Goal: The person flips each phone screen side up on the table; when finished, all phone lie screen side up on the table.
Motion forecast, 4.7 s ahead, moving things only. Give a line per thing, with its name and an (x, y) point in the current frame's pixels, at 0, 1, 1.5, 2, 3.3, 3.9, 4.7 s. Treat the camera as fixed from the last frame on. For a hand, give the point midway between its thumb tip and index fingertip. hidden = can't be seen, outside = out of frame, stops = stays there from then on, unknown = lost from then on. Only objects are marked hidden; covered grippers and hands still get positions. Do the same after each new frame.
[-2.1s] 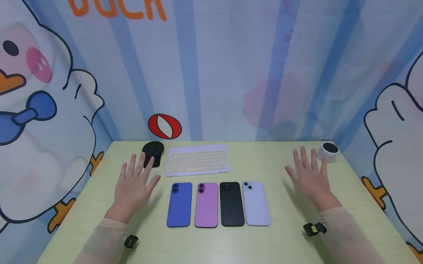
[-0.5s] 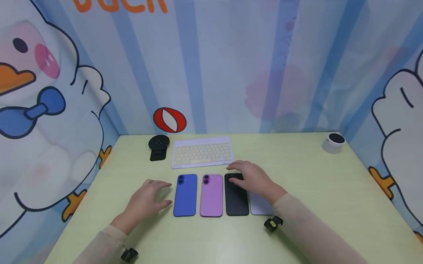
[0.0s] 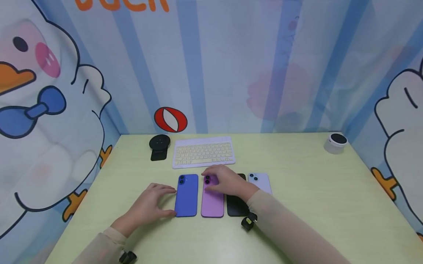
blue phone: (186, 195) (187, 195) (186, 195) (186, 193) (182, 191) (180, 191) (178, 193)
left hand: (179, 196) (181, 197) (181, 196) (182, 195) (183, 188) (178, 189) (172, 192)
right hand: (204, 178) (196, 179) (196, 179) (196, 175) (186, 171) (185, 174) (190, 178)

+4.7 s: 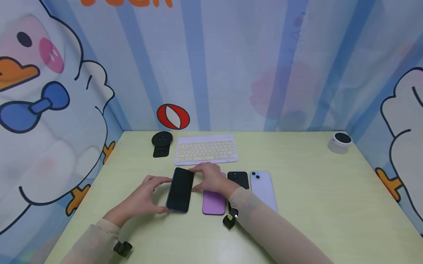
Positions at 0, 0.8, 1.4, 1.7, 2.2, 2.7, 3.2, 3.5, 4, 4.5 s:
left hand: (174, 189) (174, 192) (181, 191) (193, 189) (205, 193) (207, 194) stops
right hand: (192, 176) (192, 176) (200, 176) (211, 177) (220, 177) (221, 177) (220, 177) (220, 176) (219, 173) (216, 170)

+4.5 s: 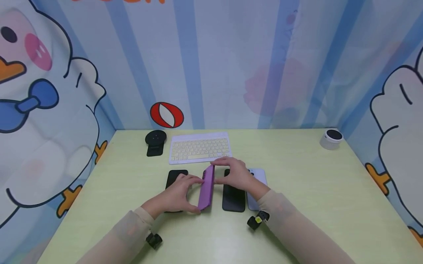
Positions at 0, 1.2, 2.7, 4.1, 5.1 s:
pink phone: (207, 188) (198, 186) (202, 190) stops
left hand: (203, 190) (197, 184) (195, 189) (208, 189) (224, 194)
right hand: (211, 168) (201, 167) (211, 175) (224, 174) (240, 175)

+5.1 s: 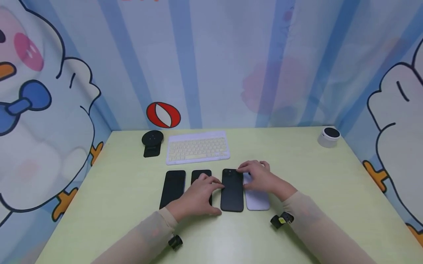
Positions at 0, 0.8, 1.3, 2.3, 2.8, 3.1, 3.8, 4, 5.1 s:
black phone: (232, 190) (229, 190) (228, 190) (227, 187) (223, 187) (221, 187) (219, 186) (221, 187) (228, 189)
left hand: (222, 194) (220, 192) (219, 192) (225, 189) (220, 186) (218, 185) (214, 185) (213, 186) (219, 191)
right hand: (237, 175) (236, 174) (235, 173) (230, 167) (223, 167) (221, 167) (223, 171) (225, 173) (234, 174)

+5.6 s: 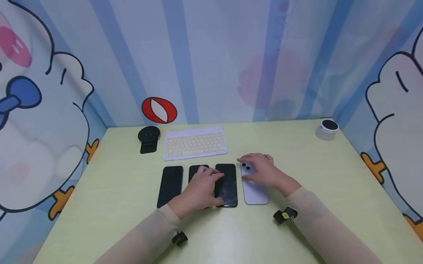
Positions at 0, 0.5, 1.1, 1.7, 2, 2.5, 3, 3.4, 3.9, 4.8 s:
pale lavender phone: (254, 183) (254, 183) (254, 184) (254, 185) (253, 184) (254, 184) (254, 183) (252, 182) (249, 180) (244, 182)
left hand: (223, 184) (240, 189) (242, 189) (242, 188) (242, 188) (242, 188) (246, 187) (246, 185) (245, 181) (237, 180)
right hand: (237, 166) (251, 165) (257, 168) (258, 169) (258, 169) (258, 167) (255, 164) (252, 163) (247, 163) (246, 169)

